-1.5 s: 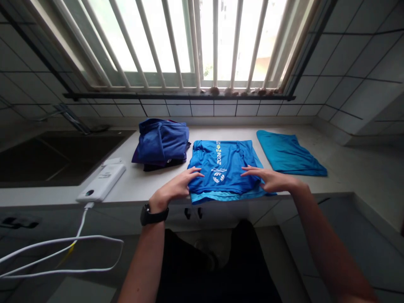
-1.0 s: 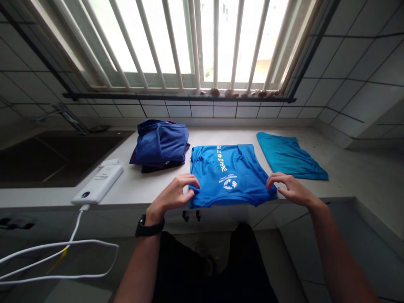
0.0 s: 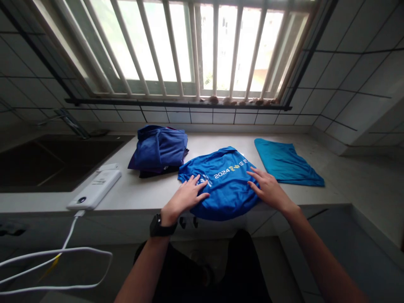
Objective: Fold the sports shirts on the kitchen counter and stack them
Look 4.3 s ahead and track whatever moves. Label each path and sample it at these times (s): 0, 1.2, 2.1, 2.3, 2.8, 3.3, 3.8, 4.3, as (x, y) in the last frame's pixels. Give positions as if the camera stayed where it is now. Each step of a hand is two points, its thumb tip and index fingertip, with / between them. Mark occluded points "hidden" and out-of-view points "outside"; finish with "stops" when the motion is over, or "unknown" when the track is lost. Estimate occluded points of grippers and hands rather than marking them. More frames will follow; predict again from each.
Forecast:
blue sports shirt with 2024 print: (223, 182) (226, 184) (223, 183) (221, 186) (222, 188) (221, 193) (217, 188) (214, 184)
left hand: (203, 189)/(205, 180) (212, 196)/(210, 184) (214, 188)/(213, 179) (207, 194)/(209, 184) (192, 217)/(200, 201) (184, 214)/(191, 211) (192, 185)/(196, 174) (212, 198)/(205, 191)
right hand: (247, 184)/(244, 179) (237, 165)/(234, 159) (248, 182)/(243, 177) (249, 186)/(246, 179) (267, 216)/(250, 198) (272, 204)/(264, 198) (237, 185)/(235, 172) (229, 178)/(225, 170)

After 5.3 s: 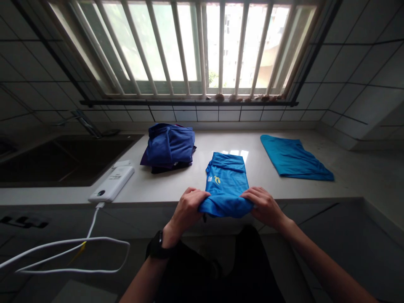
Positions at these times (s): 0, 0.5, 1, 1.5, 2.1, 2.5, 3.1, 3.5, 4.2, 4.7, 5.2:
blue sports shirt with 2024 print: (227, 184) (228, 180) (224, 179) (182, 133) (170, 130) stops
teal sports shirt with round chest logo: (292, 159) (292, 159) (292, 159) (292, 159) (292, 159) (292, 159) (292, 159) (292, 159) (291, 156) (277, 162) (285, 164)
left hand: (205, 199)/(211, 198) (213, 174)/(217, 167) (221, 185)/(211, 173) (177, 140)/(166, 126) (168, 140)/(166, 133) (166, 138)/(164, 136) (166, 136)/(163, 137) (164, 135)/(160, 132) (212, 159)/(216, 157) stops
right hand: (247, 199)/(238, 200) (238, 179)/(239, 168) (231, 180)/(238, 167) (200, 135)/(201, 124) (173, 143)/(169, 132) (168, 138)/(167, 136) (165, 136)/(168, 135) (190, 140)/(183, 129) (277, 168)/(281, 162) (266, 168)/(262, 166) (279, 157)/(272, 159)

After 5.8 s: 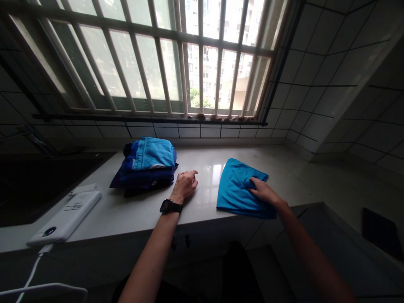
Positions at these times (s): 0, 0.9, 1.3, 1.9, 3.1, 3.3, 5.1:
teal sports shirt with round chest logo: (244, 190) (229, 202) (202, 207) (192, 207) (209, 189) (206, 199) (212, 184)
left hand: (194, 180)/(198, 175) (195, 152)/(194, 151) (171, 157)/(173, 158) (158, 153)/(152, 158) (187, 181)/(184, 171) (176, 203)/(167, 198) (155, 154)/(155, 155)
right hand: (248, 189)/(246, 186) (211, 161)/(205, 141) (207, 193)/(205, 195) (218, 165)/(216, 174) (258, 134)/(256, 133) (242, 164)/(244, 155) unknown

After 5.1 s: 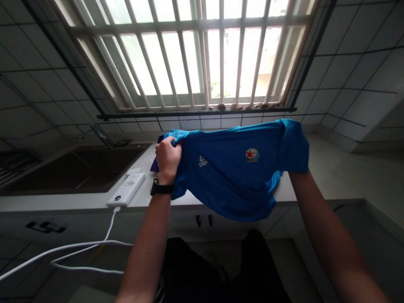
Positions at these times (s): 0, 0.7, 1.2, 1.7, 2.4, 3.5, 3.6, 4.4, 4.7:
teal sports shirt with round chest logo: (232, 171) (232, 176) (233, 178) (234, 178) (239, 175) (240, 183) (241, 182) (242, 182) (245, 184)
left hand: (182, 142)/(181, 143) (201, 141)/(195, 130) (213, 165)/(212, 163) (215, 166)/(212, 162) (216, 167)/(213, 161) (216, 167)/(213, 160) (216, 167)/(213, 160) (211, 164)/(211, 162) (212, 165)/(215, 164)

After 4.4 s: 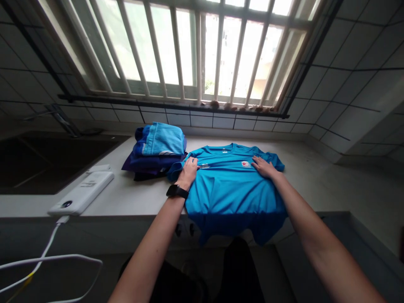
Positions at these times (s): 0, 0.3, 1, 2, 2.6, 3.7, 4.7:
teal sports shirt with round chest logo: (231, 189) (234, 191) (231, 190) (226, 190) (227, 191) (227, 192) (224, 193)
left hand: (198, 166)/(199, 164) (199, 168)/(203, 167) (194, 217)/(185, 233) (171, 170)/(170, 170) (178, 156)/(179, 152) (165, 158)/(168, 149) (172, 159)/(174, 152)
right hand: (252, 162)/(251, 158) (226, 171)/(224, 163) (223, 171)/(222, 163) (224, 171)/(222, 164) (225, 170)/(226, 162) (269, 154)/(271, 154) (245, 170)/(246, 168)

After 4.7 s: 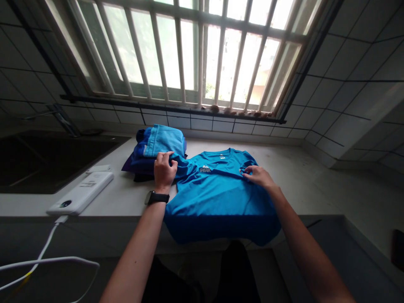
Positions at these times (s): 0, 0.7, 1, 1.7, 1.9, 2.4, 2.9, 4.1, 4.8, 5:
left hand: (172, 161)/(175, 153) (173, 161)/(175, 154) (173, 161)/(175, 154) (173, 161)/(175, 153) (174, 161)/(175, 153) (174, 156)/(170, 149) (202, 170)/(202, 171) (201, 161)/(201, 161) (207, 159)/(204, 157) (201, 160)/(200, 153)
right hand: (244, 173)/(244, 171) (251, 174)/(249, 169) (247, 168)/(247, 163) (241, 171)/(239, 175) (240, 172)/(238, 165) (239, 171)/(242, 165) (239, 171)/(240, 166) (241, 162)/(238, 164) (245, 164)/(250, 156) (244, 165)/(243, 165)

